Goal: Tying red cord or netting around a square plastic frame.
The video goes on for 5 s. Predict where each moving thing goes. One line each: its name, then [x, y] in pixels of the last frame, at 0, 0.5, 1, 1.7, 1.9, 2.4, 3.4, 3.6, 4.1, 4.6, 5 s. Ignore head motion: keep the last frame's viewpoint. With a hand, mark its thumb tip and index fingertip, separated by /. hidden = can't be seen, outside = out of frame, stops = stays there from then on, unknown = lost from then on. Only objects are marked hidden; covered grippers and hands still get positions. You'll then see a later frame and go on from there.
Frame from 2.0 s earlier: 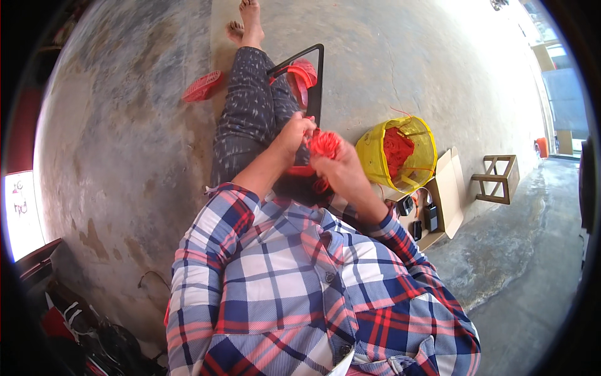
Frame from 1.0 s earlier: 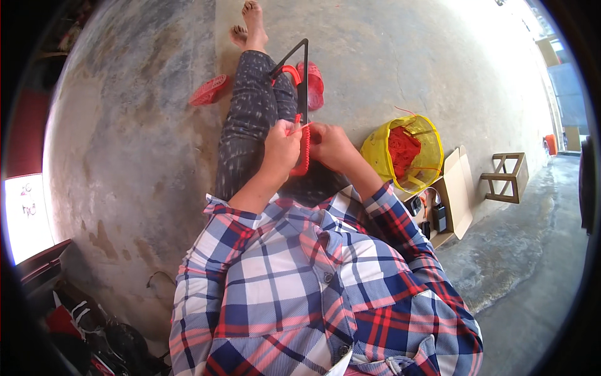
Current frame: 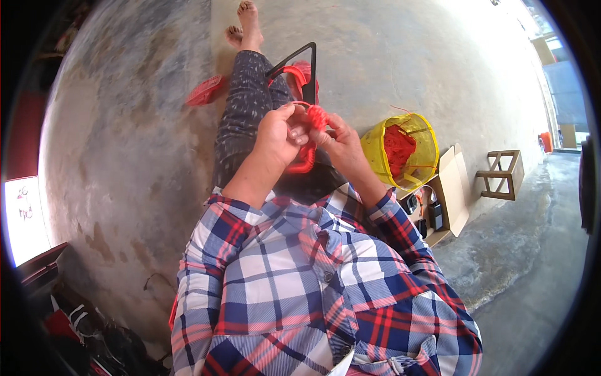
bundle of red cord: [316, 119] [416, 125] [351, 138] [359, 140] [342, 137] [291, 124] [396, 112] [463, 154] [324, 133] [382, 152] [343, 133]
left hand: [290, 102]/[300, 107] [305, 114]/[305, 118] [297, 118]/[301, 109] [336, 134]/[327, 113] [347, 134]/[350, 129] [276, 121]/[286, 114] [296, 116]/[301, 110] [305, 124]/[310, 116] [306, 124]/[311, 114] [305, 122]/[308, 117] [296, 96]/[295, 99]
right hand: [309, 137]/[311, 120] [447, 109]/[432, 107] [338, 125]/[340, 131] [364, 127]/[348, 117] [360, 125]/[325, 117] [352, 115]/[342, 106] [417, 127]/[419, 113] [476, 152]/[470, 140] [315, 139]/[313, 129] [361, 167]/[366, 153] [349, 143]/[342, 132]

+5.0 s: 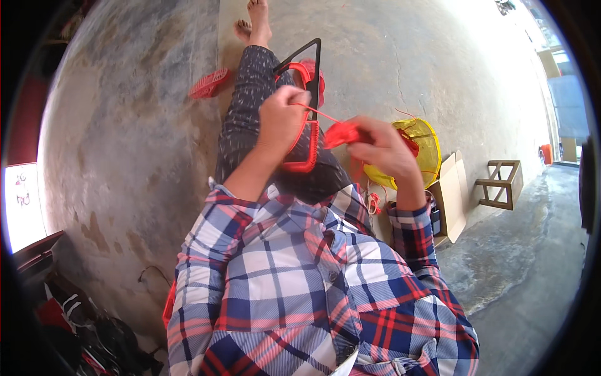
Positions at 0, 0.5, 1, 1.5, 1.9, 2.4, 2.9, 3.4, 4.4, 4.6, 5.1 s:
bundle of red cord: [352, 134] [318, 134] [460, 117] [501, 177] [354, 166] [286, 131] [391, 105] [391, 136] [353, 132] [319, 145] [311, 144]
left hand: [305, 94]/[304, 97] [294, 115]/[292, 116] [312, 99]/[316, 103] [312, 111]/[311, 115] [351, 152]/[350, 139] [276, 128]/[281, 118] [303, 108]/[303, 101] [310, 123]/[317, 113] [307, 98]/[304, 95] [295, 124]/[292, 136] [301, 122]/[306, 136]
right hand: [357, 145]/[351, 133] [315, 144]/[315, 129] [464, 116]/[458, 112] [502, 174]/[497, 171] [363, 149]/[342, 147] [327, 128]/[325, 128] [417, 110]/[411, 100] [388, 120]/[386, 112] [358, 148]/[346, 135] [321, 150]/[316, 140] [314, 151]/[310, 143]

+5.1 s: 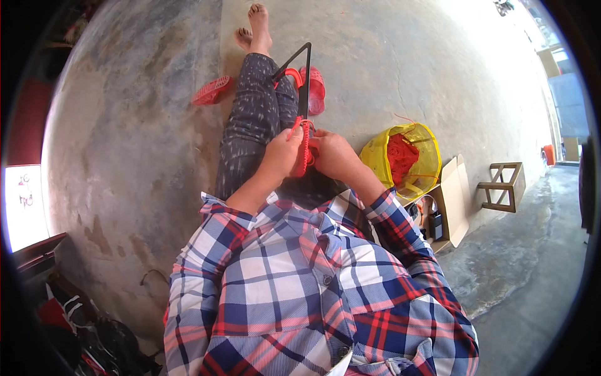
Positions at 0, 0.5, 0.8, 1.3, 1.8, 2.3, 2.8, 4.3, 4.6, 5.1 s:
bundle of red cord: [309, 150] [291, 130] [360, 109] [349, 138] [381, 146] [377, 166] [339, 156] [309, 145] stops
left hand: [298, 128]/[304, 142] [274, 108]/[272, 113] [301, 107]/[303, 110] [309, 128]/[307, 111] [308, 122]/[310, 118] [308, 129]/[307, 122] [346, 145]/[344, 129] [306, 146]/[310, 138] stops
right hand: [312, 158]/[308, 150] [311, 136]/[314, 124] [368, 98]/[356, 93] [341, 127]/[336, 126] [373, 136]/[373, 141] [371, 158]/[372, 162] [359, 129]/[335, 130] [325, 149]/[316, 141] [322, 147]/[315, 138] [320, 147]/[312, 137]

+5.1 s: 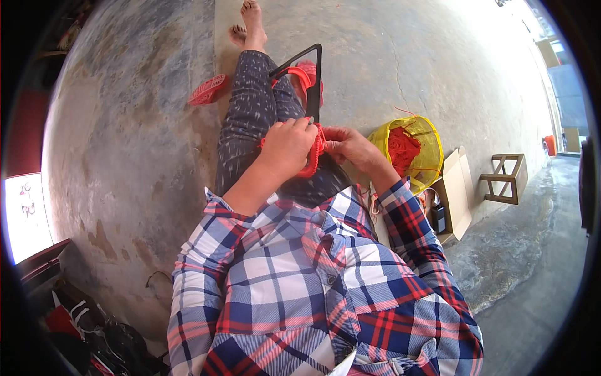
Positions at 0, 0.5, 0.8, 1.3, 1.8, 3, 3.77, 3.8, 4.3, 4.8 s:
bundle of red cord: [308, 142] [314, 141] [312, 141] [311, 141] [357, 104] [364, 148] [332, 151] [339, 153] [401, 124] [405, 126]
left hand: [304, 143]/[308, 136] [304, 146]/[305, 137] [303, 146]/[304, 137] [298, 143]/[298, 132] [300, 123]/[296, 110] [314, 125]/[314, 123] [311, 120]/[312, 121] [310, 120]/[312, 119] [309, 105]/[306, 107] [277, 117]/[275, 123]
right hand: [320, 144]/[312, 133] [321, 143]/[313, 141] [318, 146]/[310, 142] [316, 147]/[308, 135] [381, 104]/[371, 99] [356, 138]/[355, 131] [322, 144]/[321, 141] [326, 146]/[323, 142] [415, 126]/[404, 102] [405, 116]/[404, 96]

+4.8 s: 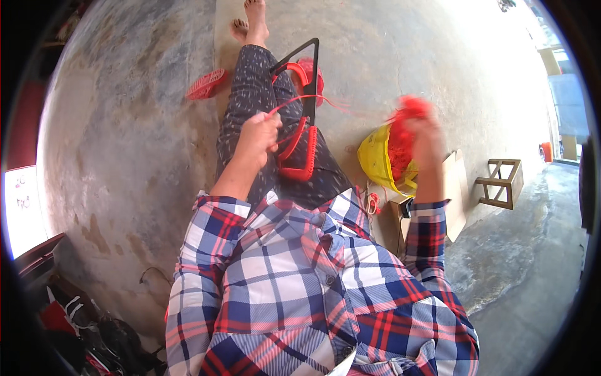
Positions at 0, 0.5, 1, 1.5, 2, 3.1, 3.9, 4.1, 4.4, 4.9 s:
bundle of red cord: [407, 130] [284, 119] [485, 138] [352, 121] [437, 145] [310, 133] [411, 144] [333, 144] [403, 153] [418, 161]
left hand: [279, 115]/[276, 121] [271, 105]/[269, 109] [307, 105]/[302, 111] [304, 111]/[304, 113] [304, 117]/[306, 113] [302, 137]/[299, 126] [308, 129]/[315, 119] [311, 129]/[319, 118] [311, 127]/[318, 121] [340, 118]/[337, 102]
right hand: [407, 120]/[407, 100] [325, 128]/[329, 116] [500, 130]/[492, 134] [349, 116]/[346, 112] [436, 141]/[432, 143] [314, 150]/[311, 142] [412, 122]/[410, 114] [329, 136]/[323, 125] [407, 137]/[406, 124] [436, 168]/[423, 138]

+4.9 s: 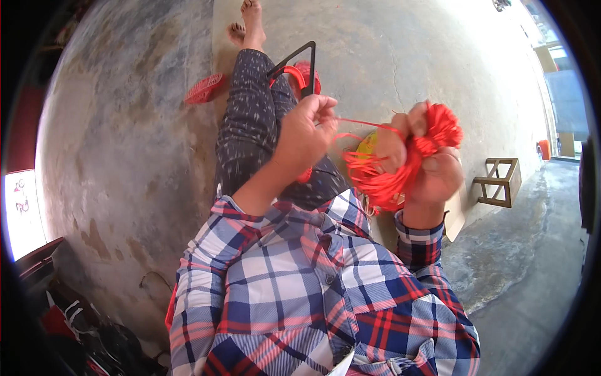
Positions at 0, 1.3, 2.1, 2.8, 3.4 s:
bundle of red cord: [410, 158] [407, 131] [405, 151] [330, 150] [298, 146]
left hand: [335, 120]/[332, 105] [300, 118]/[299, 111] [300, 121]/[303, 120] [326, 126]/[336, 123] [295, 150]/[297, 141]
right hand: [429, 165]/[415, 135] [405, 115]/[400, 110] [397, 143]/[398, 146] [344, 147]/[315, 156] [309, 158]/[305, 147]

